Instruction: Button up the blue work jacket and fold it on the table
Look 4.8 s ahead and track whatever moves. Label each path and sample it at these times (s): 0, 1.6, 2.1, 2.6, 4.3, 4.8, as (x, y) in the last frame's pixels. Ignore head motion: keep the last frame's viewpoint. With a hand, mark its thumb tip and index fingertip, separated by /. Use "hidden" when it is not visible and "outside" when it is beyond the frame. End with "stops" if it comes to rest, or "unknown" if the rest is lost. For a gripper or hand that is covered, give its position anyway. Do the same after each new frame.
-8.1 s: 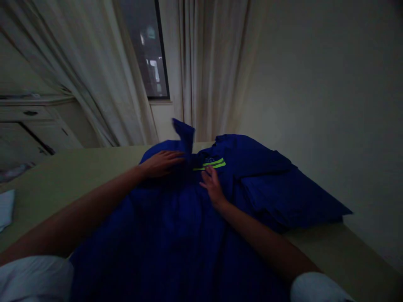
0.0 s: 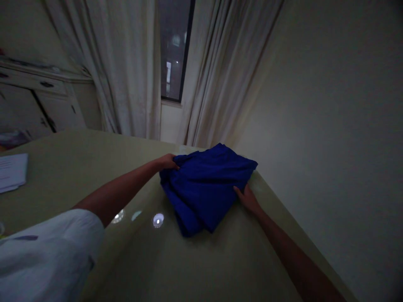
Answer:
blue work jacket: (208, 180) (123, 140) (211, 235) (202, 189) (200, 230) (206, 230)
blue work jacket: (188, 226) (93, 159) hidden hidden hidden hidden
left hand: (178, 169)/(179, 164) (172, 145)/(166, 147) (179, 196)/(170, 185) (179, 165)/(175, 156) (204, 188)/(206, 185) (199, 156)/(197, 162)
right hand: (235, 185)/(242, 178) (207, 151)/(197, 157) (248, 194)/(247, 188) (247, 166)/(249, 161) unknown

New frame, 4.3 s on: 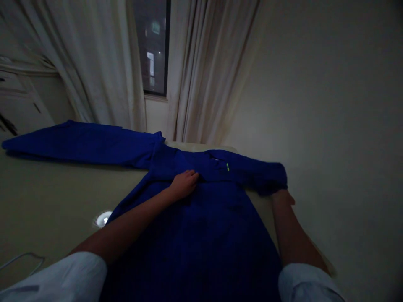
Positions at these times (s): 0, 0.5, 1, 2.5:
blue work jacket: (192, 226) (199, 225) (175, 219) (185, 231)
left hand: (194, 184)/(196, 180) (187, 152)/(186, 158) unknown

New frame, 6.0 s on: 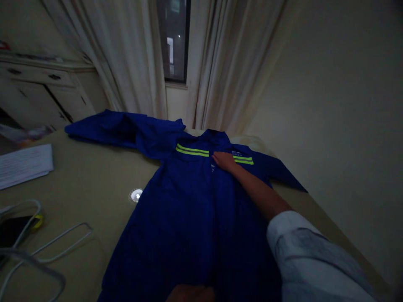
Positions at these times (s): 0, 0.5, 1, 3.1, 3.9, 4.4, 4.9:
blue work jacket: (195, 214) (199, 203) (204, 203) (198, 211) (200, 206) (201, 200) (193, 196)
right hand: (212, 158)/(214, 159) (215, 165)/(218, 162) (204, 171)/(208, 161) (176, 169)/(180, 152) (229, 156)/(233, 156) (243, 154)/(249, 151) (241, 151)/(252, 143)

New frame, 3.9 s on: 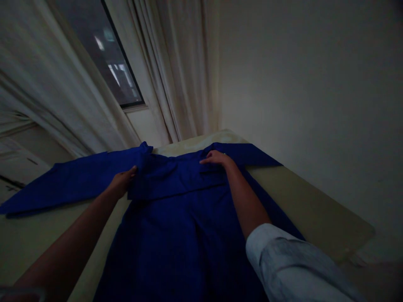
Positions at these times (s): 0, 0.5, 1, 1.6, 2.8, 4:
blue work jacket: (189, 226) (188, 219) (178, 218) (201, 222) (198, 223) (177, 200)
right hand: (201, 161)/(205, 159) (213, 153)/(219, 147) (211, 152)/(219, 139) (263, 156)/(278, 158) (208, 161)/(213, 151) (187, 221)/(174, 211)

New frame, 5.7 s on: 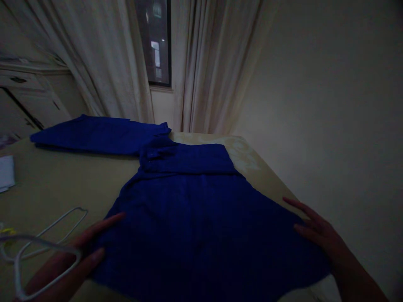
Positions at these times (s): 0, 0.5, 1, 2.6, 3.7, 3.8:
blue work jacket: (198, 214) (184, 163) (186, 168) (248, 158) stops
blue work jacket: (101, 134) (101, 134) (101, 134) (155, 173) (183, 204) (187, 208)
right hand: (292, 222)/(282, 199) (240, 139)/(243, 138) (237, 170)/(240, 157) unknown

